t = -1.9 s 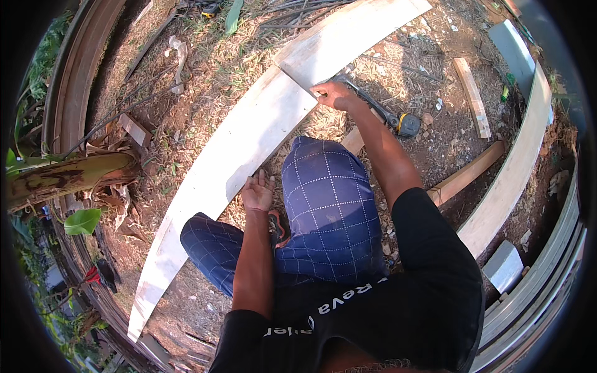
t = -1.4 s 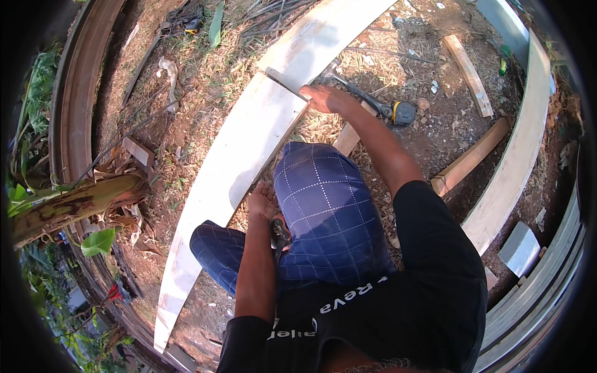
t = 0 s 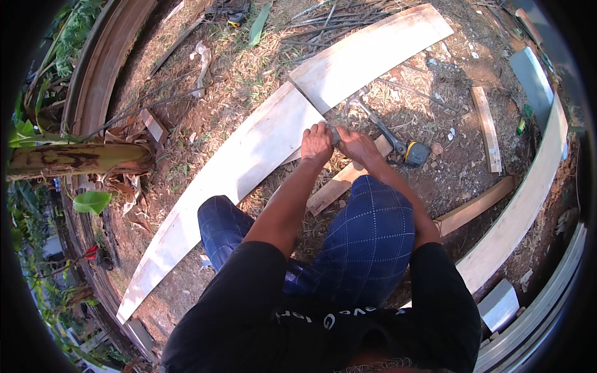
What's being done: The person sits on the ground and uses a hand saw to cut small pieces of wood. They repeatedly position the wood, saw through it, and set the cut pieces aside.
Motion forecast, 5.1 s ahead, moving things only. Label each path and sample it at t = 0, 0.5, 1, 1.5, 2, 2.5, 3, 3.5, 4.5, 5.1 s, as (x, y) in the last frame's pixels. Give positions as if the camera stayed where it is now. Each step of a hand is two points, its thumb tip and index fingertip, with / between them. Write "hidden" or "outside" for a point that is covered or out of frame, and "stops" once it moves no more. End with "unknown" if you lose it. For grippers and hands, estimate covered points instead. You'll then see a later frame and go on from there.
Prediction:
short wooden batten with nails: (312, 145) (311, 168) (315, 176) (319, 182) (111, 214) (197, 328) (245, 320) (250, 316) stops
hand saw with orange handle: (270, 233) (270, 233) (270, 233) (270, 233) (270, 233) (270, 233) (246, 245) (218, 296) (230, 294) (225, 303)
left hand: (330, 142)/(327, 134) (343, 177)/(344, 158) (359, 187)/(353, 173) (365, 182)/(358, 174) (49, 233)/(48, 191) (174, 308)/(175, 306) (223, 294)/(223, 294) (222, 290)/(226, 287) (224, 292)/(223, 285) (225, 303)/(240, 303)
right hand: (341, 144)/(340, 127) (351, 174)/(355, 155) (365, 184)/(366, 168) (391, 172)/(393, 159) (403, 73)/(397, 60) (253, 232)/(247, 226) (286, 237)/(283, 236) (246, 300)/(245, 291) (261, 294)/(258, 288) (253, 302)/(251, 297)

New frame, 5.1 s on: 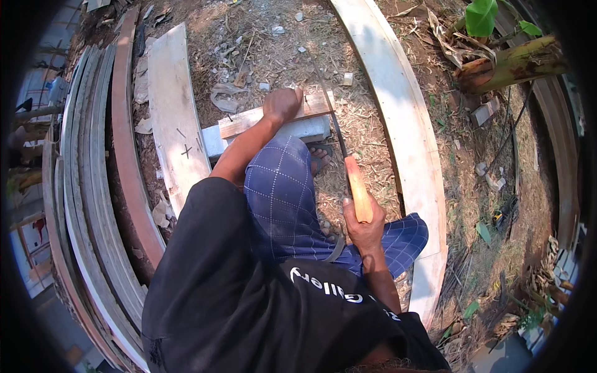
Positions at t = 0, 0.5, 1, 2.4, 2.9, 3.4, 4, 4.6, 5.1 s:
hand saw with orange handle: (343, 149) (348, 155) (345, 121) (336, 105) (344, 101) (375, 175) (371, 172) (366, 164) (376, 198)
left hand: (301, 91)/(290, 104) (301, 87)/(291, 102) (300, 87)/(291, 102) (303, 92)/(292, 95) (307, 124)/(301, 96) (310, 126)/(297, 106) (308, 126)/(297, 107) (306, 114)/(294, 108) (306, 118)/(293, 109)
right hand: (346, 202)/(352, 201) (347, 203)/(354, 203) (346, 167)/(352, 162) (339, 154)/(342, 146) (345, 155)/(356, 127) (371, 227)/(375, 193) (368, 221)/(378, 191) (366, 214)/(377, 184) (374, 248)/(380, 221)

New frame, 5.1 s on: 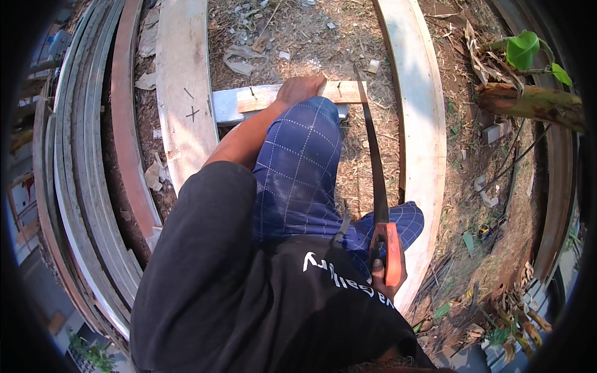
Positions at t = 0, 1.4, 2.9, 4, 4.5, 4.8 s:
hand saw with orange handle: (381, 194) (368, 98) (374, 134) (375, 165) (379, 212) (370, 90)
right hand: (379, 249)/(389, 223) (372, 149)/(386, 123) (380, 184)/(389, 156) (377, 215)/(391, 189) (370, 254)/(389, 228) (361, 135)/(379, 109)

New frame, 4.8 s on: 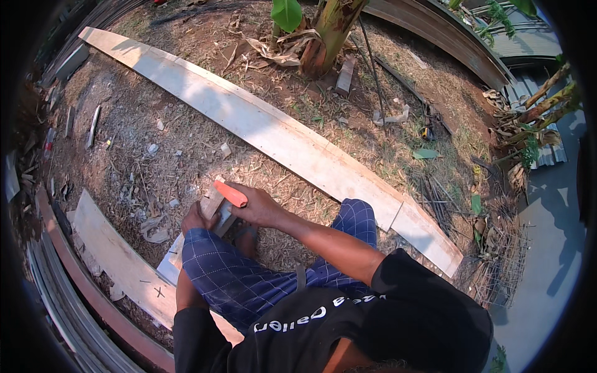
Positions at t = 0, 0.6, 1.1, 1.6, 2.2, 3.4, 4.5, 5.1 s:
hand saw with orange handle: (217, 185) (223, 186) (213, 182) (253, 205) (239, 195) (220, 182) (271, 215) (284, 221)
right hand: (242, 215)/(235, 187) (243, 218)/(236, 188) (234, 208)/(227, 182) (283, 238)/(274, 210) (269, 222)/(258, 197) (251, 208)/(244, 186) (306, 244)/(296, 219) (319, 249)/(308, 224)

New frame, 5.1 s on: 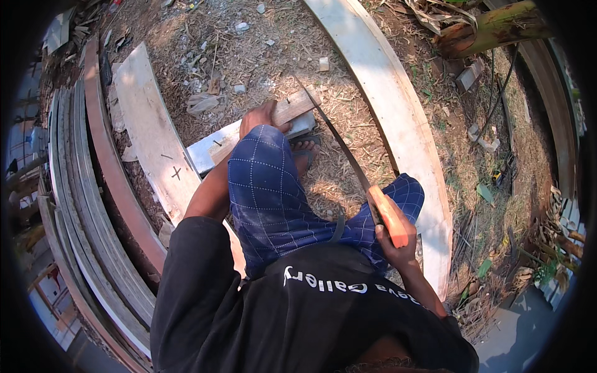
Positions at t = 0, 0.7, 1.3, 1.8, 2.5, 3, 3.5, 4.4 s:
hand saw with orange handle: (360, 174) (315, 88) (318, 92) (343, 145) (325, 100) (345, 142) (366, 196) (326, 109)
right hand: (374, 223)/(381, 193) (334, 133)/(336, 105) (334, 138)/(338, 108) (361, 189)/(366, 159) (335, 144)/(339, 116) (359, 189)/(366, 156) (375, 243)/(385, 208) (337, 158)/(345, 126)

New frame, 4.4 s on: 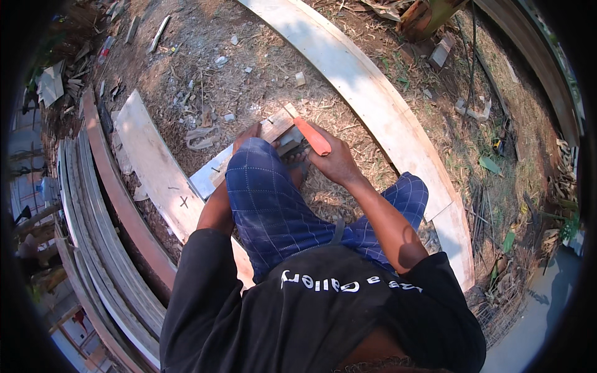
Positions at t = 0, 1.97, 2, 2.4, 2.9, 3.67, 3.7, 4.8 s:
hand saw with orange handle: (297, 120) (348, 190) (349, 193) (306, 137) (307, 119) (319, 147) (327, 159) (310, 143)
right hand: (317, 161)/(317, 131) (364, 228)/(365, 195) (364, 228)/(364, 195) (322, 174)/(324, 143) (331, 161)/(328, 132) (338, 188)/(337, 156) (346, 198)/(345, 166) (330, 182)/(331, 150)

